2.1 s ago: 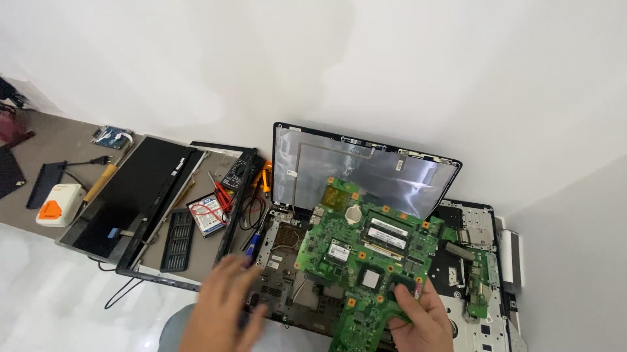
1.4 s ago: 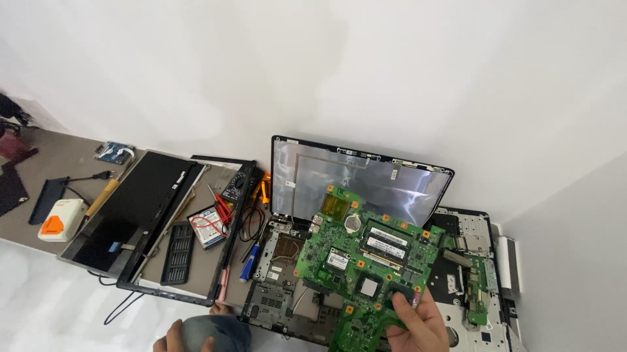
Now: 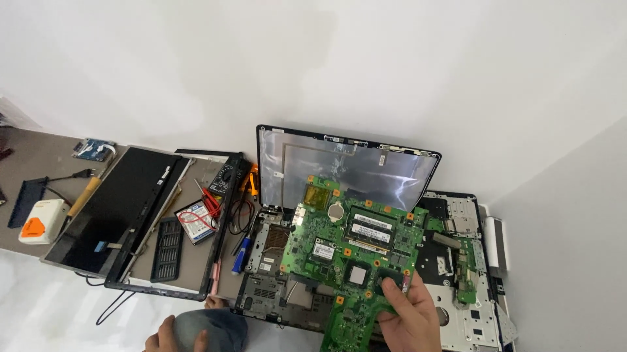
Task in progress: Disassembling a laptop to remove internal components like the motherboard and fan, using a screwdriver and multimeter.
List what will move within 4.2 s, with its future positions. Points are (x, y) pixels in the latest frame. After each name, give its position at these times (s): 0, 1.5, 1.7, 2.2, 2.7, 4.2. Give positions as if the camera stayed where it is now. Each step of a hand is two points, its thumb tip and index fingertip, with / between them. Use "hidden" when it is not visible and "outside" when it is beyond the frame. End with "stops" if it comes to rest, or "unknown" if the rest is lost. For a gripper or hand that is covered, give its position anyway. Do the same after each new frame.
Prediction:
large green motherboard: (353, 252) (350, 237) (335, 233) (335, 256) (359, 269) (298, 271)
black and silver cooling fan: hidden (368, 305) (368, 305) (368, 305) hidden (382, 291)
left hand: (205, 329)/(171, 316) (353, 309)/(339, 275) (336, 293)/(335, 287) (279, 262)/(297, 286) (298, 277)/(309, 299) (273, 280)/(280, 281)
right hand: (388, 286)/(388, 257) (338, 298)/(351, 247) (312, 307)/(332, 262) (352, 321)/(332, 310) (426, 305)/(410, 279) (374, 309)/(387, 278)

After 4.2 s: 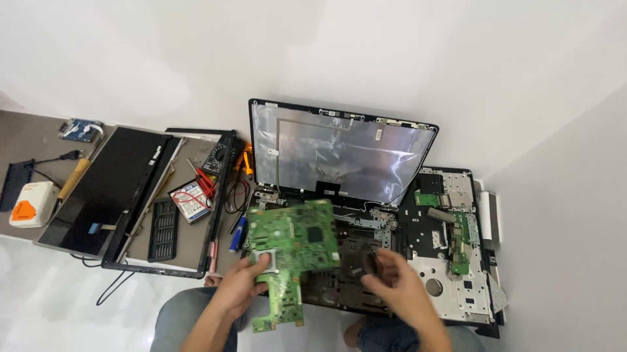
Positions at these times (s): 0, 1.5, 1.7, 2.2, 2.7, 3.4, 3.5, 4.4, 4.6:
large green motherboard: (290, 249) (312, 248) (313, 247) (319, 253) (318, 252) (328, 253) stops
black and silver cooling fan: (373, 265) (324, 258) (325, 256) (334, 265) stops
narrow green USB port board: (459, 246) (459, 246) (459, 246) (471, 244) (473, 244) (390, 233) (369, 236) (341, 232) (347, 237)
left hand: (264, 259)/(272, 261) (288, 257)/(296, 262) (291, 254)/(298, 258) (292, 258)/(295, 265) (299, 253)/(287, 272) (306, 255)/(285, 266) (303, 254)/(282, 271) (293, 226)/(307, 239) (308, 258)/(312, 259)
right hand: (365, 283)/(378, 254) (325, 278)/(336, 241) (324, 279)/(341, 238) (456, 254)/(481, 251) (476, 259)/(479, 260) (411, 248)/(400, 234) (395, 247)/(383, 235) (389, 248)/(375, 232) (395, 242)/(376, 233)

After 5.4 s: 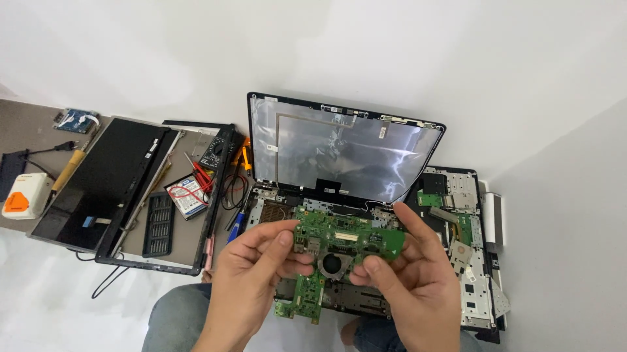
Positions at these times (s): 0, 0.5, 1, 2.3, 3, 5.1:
narrow green USB port board: (350, 240) (354, 238) (357, 244) (312, 244) (320, 238) hidden
heatsink with copper pipe: (456, 227) (456, 227) (456, 227) (460, 234) (365, 251) (334, 231)
left hand: (285, 239)/(298, 225) (295, 244)/(305, 229) (295, 248)/(305, 233) (294, 249)/(291, 245) (306, 244)/(334, 250) (323, 285)/(339, 258)
right hand: (373, 265)/(399, 208) (383, 256)/(390, 218) (392, 267)/(400, 220) (466, 261)/(480, 267) (400, 290)/(408, 259) unknown

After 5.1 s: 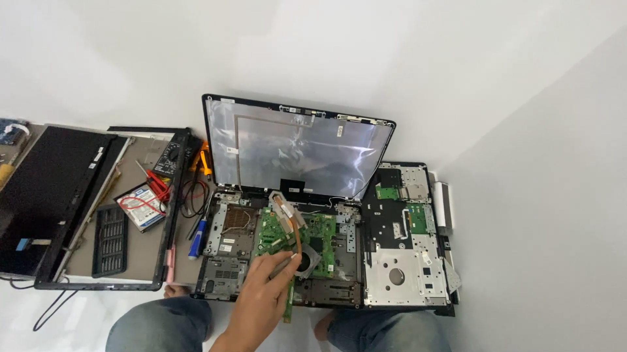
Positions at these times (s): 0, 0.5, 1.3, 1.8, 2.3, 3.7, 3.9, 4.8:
heatsink with copper pipe: (294, 230) (292, 230) (289, 233) (287, 228) (284, 220) stops
green card reader with metal cage: (402, 194) (402, 194) (403, 192) (406, 193) (358, 223) (290, 213) (285, 220) (269, 249)
left hand: (288, 284)/(301, 256) (285, 279)/(298, 256) (282, 276)/(290, 255) (282, 272)/(281, 249) (287, 254)/(290, 239) (282, 261)/(283, 230) (273, 258)/(271, 237) (267, 246)/(262, 236)

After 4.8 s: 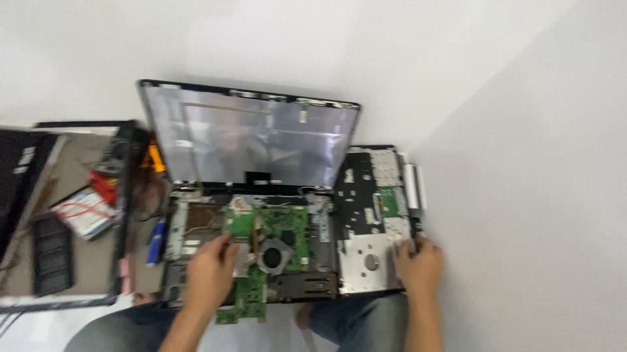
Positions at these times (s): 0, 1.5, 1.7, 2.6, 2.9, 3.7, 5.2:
large green motherboard: (262, 246) (259, 247) (262, 246) (386, 234) (390, 232) (383, 230) (374, 230)
black and silver cooling fan: (272, 256) (272, 256) (274, 256) (396, 244) (399, 240) (394, 239) (301, 285)
heatsink with copper pipe: (254, 225) (254, 225) (247, 225) (380, 216) (383, 215) (374, 213) (361, 212)
green card reader with metal cage: (238, 252) (245, 246) (246, 245) (365, 231) (369, 230) (364, 230) (344, 236)
left hand: (235, 249)/(230, 239) (251, 254)/(222, 238) (251, 253)/(223, 238) (371, 236)/(351, 225) (378, 233)/(348, 221) (370, 235)/(351, 223) (306, 316)/(282, 260)
right hand: (408, 244)/(421, 240) (297, 242)/(311, 229) (294, 243)/(306, 229) (410, 226)/(425, 227) (414, 218)/(428, 219) (402, 231)/(417, 221) (323, 260)/(310, 284)

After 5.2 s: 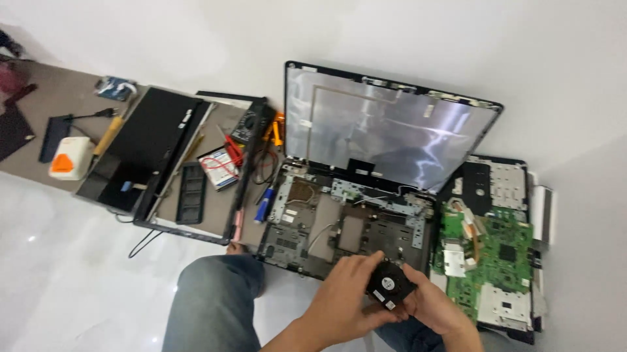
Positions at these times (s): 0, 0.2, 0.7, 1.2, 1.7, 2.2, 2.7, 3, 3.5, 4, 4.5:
black and silver cooling fan: (389, 285) (375, 283) (365, 267) (366, 266) (368, 267) (367, 267) (367, 266) (367, 267) (371, 267) (366, 266) (365, 267)
narrow green USB port board: hidden hidden hidden (479, 256) (479, 256) (479, 256) (479, 256) (479, 256) (469, 253) (457, 246) (456, 236)
heatsink with copper pipe: (470, 227) (470, 227) (470, 227) (470, 227) (470, 227) (478, 238) (522, 244) (509, 243) (502, 227) stops
green card reader with metal cage: (454, 249) (454, 249) (460, 253) (483, 245) (516, 253) (524, 246) stops
left hand: (392, 317)/(378, 253) (385, 311)/(369, 253) (365, 284)/(362, 242) (369, 286)/(365, 248) (369, 287)/(366, 249) (368, 286)/(364, 249) (368, 285)/(366, 247) (370, 286)/(367, 248) (375, 287)/(365, 246) (364, 261)/(348, 239) (349, 252)/(338, 238)
right hand: (408, 268)/(389, 288) (392, 269)/(373, 292) (459, 254)/(474, 250) (465, 259)/(491, 257) (497, 261)/(520, 267) (485, 258)/(486, 263) (521, 269)/(515, 269) (515, 268)/(514, 274) (471, 269)/(467, 245) (463, 264)/(456, 242) (456, 252)/(466, 237)

